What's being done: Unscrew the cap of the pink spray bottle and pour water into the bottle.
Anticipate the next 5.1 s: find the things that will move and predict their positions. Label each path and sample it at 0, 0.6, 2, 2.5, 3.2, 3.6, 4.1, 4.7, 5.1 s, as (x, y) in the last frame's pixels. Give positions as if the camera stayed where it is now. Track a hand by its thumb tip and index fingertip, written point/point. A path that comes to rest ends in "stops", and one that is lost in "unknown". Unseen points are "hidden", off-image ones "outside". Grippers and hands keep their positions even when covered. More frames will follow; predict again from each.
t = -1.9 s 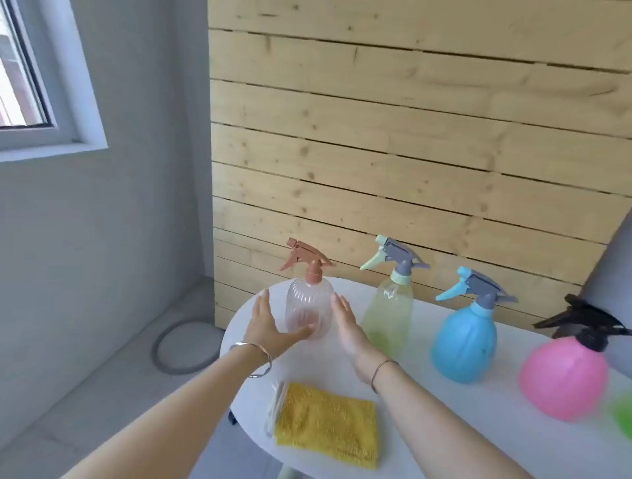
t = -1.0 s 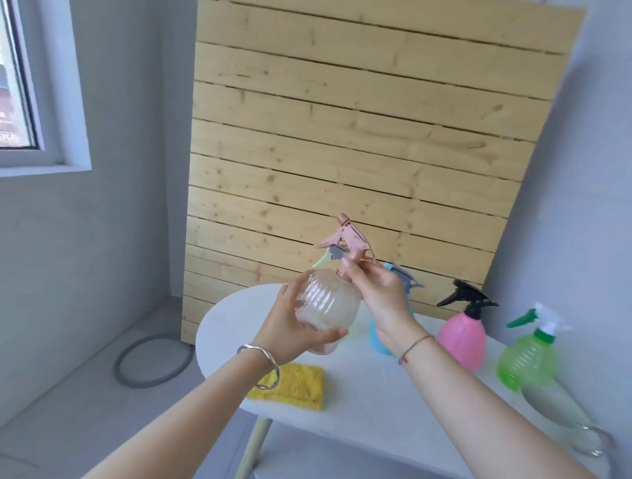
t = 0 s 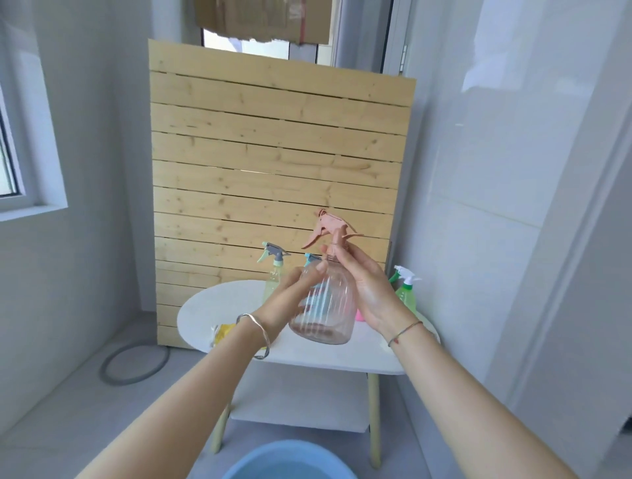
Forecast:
clear pink ribbed bottle: (325, 300) (327, 295) (315, 307) (302, 315) (279, 337) (285, 339) (316, 339) (352, 342) (339, 345)
dusty pink spray cap with tube: (332, 226) (343, 221) (333, 221) (335, 215) (305, 327) (307, 330) stops
left hand: (329, 263)/(329, 267) (336, 263)/(319, 259) (318, 284)/(326, 292) (306, 300)/(306, 298) (283, 324)/(282, 321) (288, 325)/(287, 321) (320, 325)/(317, 322) (361, 329)/(350, 324) (347, 334)/(331, 321)
right hand: (334, 248)/(325, 242) (336, 246)/(330, 235) (331, 234)/(324, 232) (334, 222)/(331, 219) (308, 336)/(309, 330) (306, 335)/(312, 334) (354, 310)/(355, 310) (414, 326)/(416, 336) (416, 335)/(423, 350)

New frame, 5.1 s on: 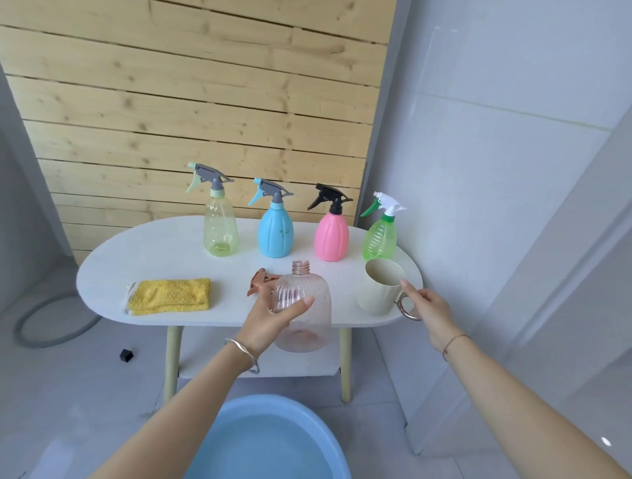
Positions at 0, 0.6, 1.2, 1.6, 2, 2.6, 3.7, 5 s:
clear pink ribbed bottle: (301, 310) (224, 448) (207, 443) (212, 445) (218, 454) (213, 462) (234, 471) (237, 476)
cream mug with metal ring handle: (380, 286) (320, 414) (282, 445) (283, 465) outside (272, 478) (275, 449) (277, 443)
left hand: (312, 298)/(290, 277) (251, 463)/(223, 378) (224, 456)/(212, 401) (231, 455)/(213, 416) (233, 465)/(219, 422) (230, 472)/(215, 430) outside/(237, 441) outside/(237, 445)
right hand: (401, 282)/(409, 298) (363, 391)/(377, 409) (304, 419)/(318, 426) (282, 448)/(289, 451) (276, 462)/(293, 470) (296, 457)/(310, 475) (294, 426)/(315, 442) (288, 423)/(311, 436)

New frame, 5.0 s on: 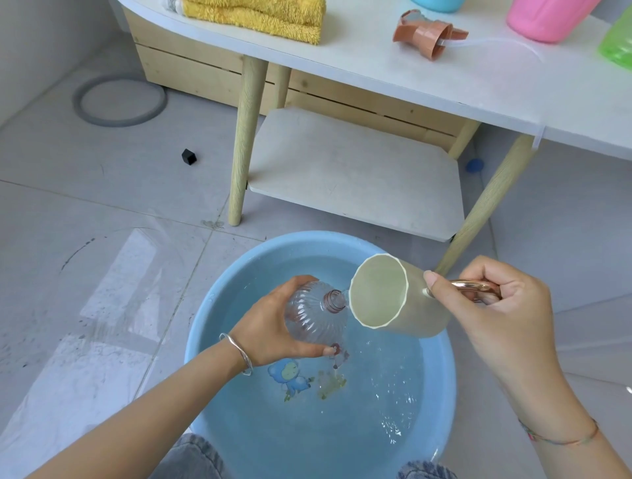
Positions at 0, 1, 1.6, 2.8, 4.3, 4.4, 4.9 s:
clear pink ribbed bottle: (317, 313) (316, 312) (319, 313) (307, 310) (303, 294) (308, 299) (312, 308)
left hand: (335, 351)/(319, 280) (334, 350)/(318, 280) (337, 351)/(322, 281) (328, 348)/(307, 278) (328, 328)/(304, 265) (332, 334)/(310, 268) (336, 344)/(314, 274)
right hand: (425, 273)/(463, 302) (416, 273)/(453, 297) (404, 274)/(447, 297) (404, 287)/(436, 315) (435, 287)/(473, 320) (437, 284)/(475, 320) (434, 278)/(476, 316)

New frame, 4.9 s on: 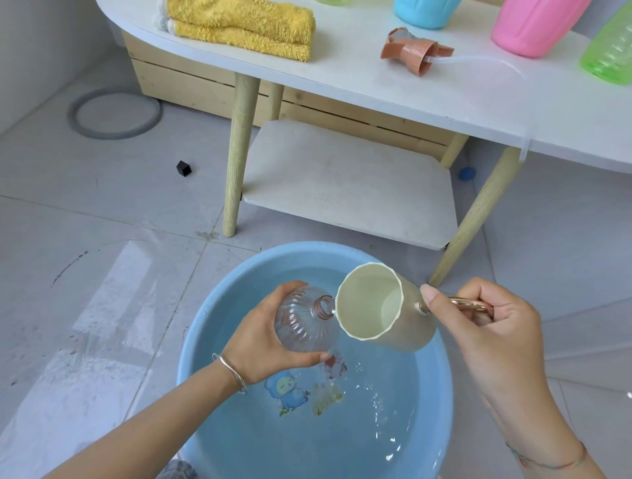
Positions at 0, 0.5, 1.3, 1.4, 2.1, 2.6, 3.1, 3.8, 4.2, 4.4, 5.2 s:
clear pink ribbed bottle: (306, 320) (306, 322) (310, 325) (311, 326) (313, 327) (312, 328) (310, 328) (299, 321) (279, 308) (279, 305) (287, 308)
cream mug with metal ring handle: (383, 307) (389, 302) (395, 294) (395, 294) (391, 293) (385, 289) (379, 284) (383, 308) (375, 346) (373, 350) (381, 313)
left hand: (331, 356)/(309, 286) (330, 359)/(308, 289) (333, 362)/(314, 294) (334, 363)/(314, 295) (334, 362)/(315, 296) (335, 364)/(313, 297) (333, 364)/(312, 297) (323, 357)/(300, 292) (304, 340)/(281, 281) (305, 336)/(280, 279) (311, 339)/(289, 280)
right hand: (427, 289)/(469, 328) (425, 284)/(462, 314) (424, 282)/(462, 311) (422, 283)/(462, 312) (407, 285)/(455, 317) (392, 287)/(436, 318) (381, 290)/(415, 324) (408, 300)/(441, 328) (372, 342)/(401, 354) (367, 347)/(395, 355) (421, 299)/(458, 336)

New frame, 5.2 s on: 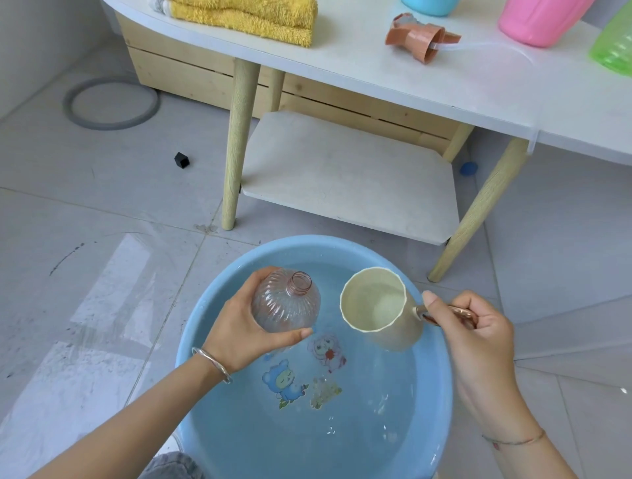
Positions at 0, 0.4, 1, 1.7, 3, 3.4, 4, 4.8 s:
clear pink ribbed bottle: (286, 302) (295, 310) (303, 318) (307, 322) stops
cream mug with metal ring handle: (381, 308) (380, 298) (380, 297) (386, 292) (392, 290) (391, 289) (388, 286) (383, 282)
left hand: (311, 334)/(288, 274) (320, 344)/(298, 280) (330, 354)/(306, 285) (333, 359)/(312, 291) stops
right hand: (422, 294)/(460, 331) (437, 286)/(467, 321) (416, 288)/(454, 323) (422, 283)/(456, 316) (417, 285)/(456, 322) (411, 286)/(454, 324) (397, 284)/(436, 324) (381, 287)/(413, 331)

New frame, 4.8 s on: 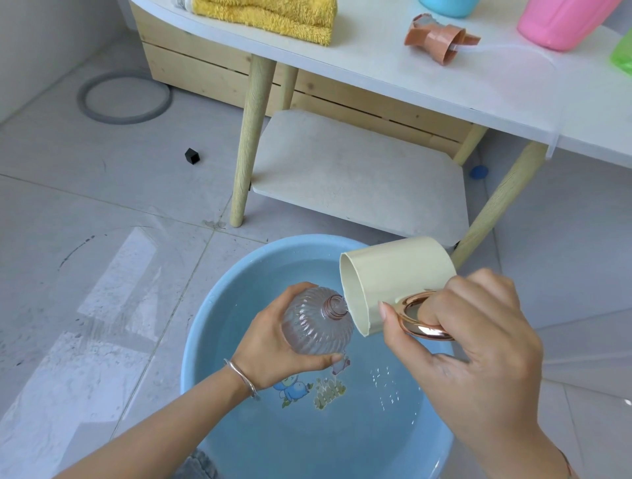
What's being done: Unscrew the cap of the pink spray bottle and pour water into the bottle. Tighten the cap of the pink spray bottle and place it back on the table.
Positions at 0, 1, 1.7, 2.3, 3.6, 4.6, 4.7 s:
clear pink ribbed bottle: (317, 322) (383, 198) outside outside outside (471, 2) outside
dusty pink spray cap with tube: (437, 40) (437, 40) (437, 40) (437, 40) outside outside outside
cream mug with metal ring handle: (396, 283) outside outside outside hidden hidden hidden
left hand: (342, 359)/(320, 290) (438, 260)/(384, 149) outside outside outside (522, 22)/outside (518, 22)/outside
right hand: (395, 288)/(426, 334) outside outside outside outside outside outside

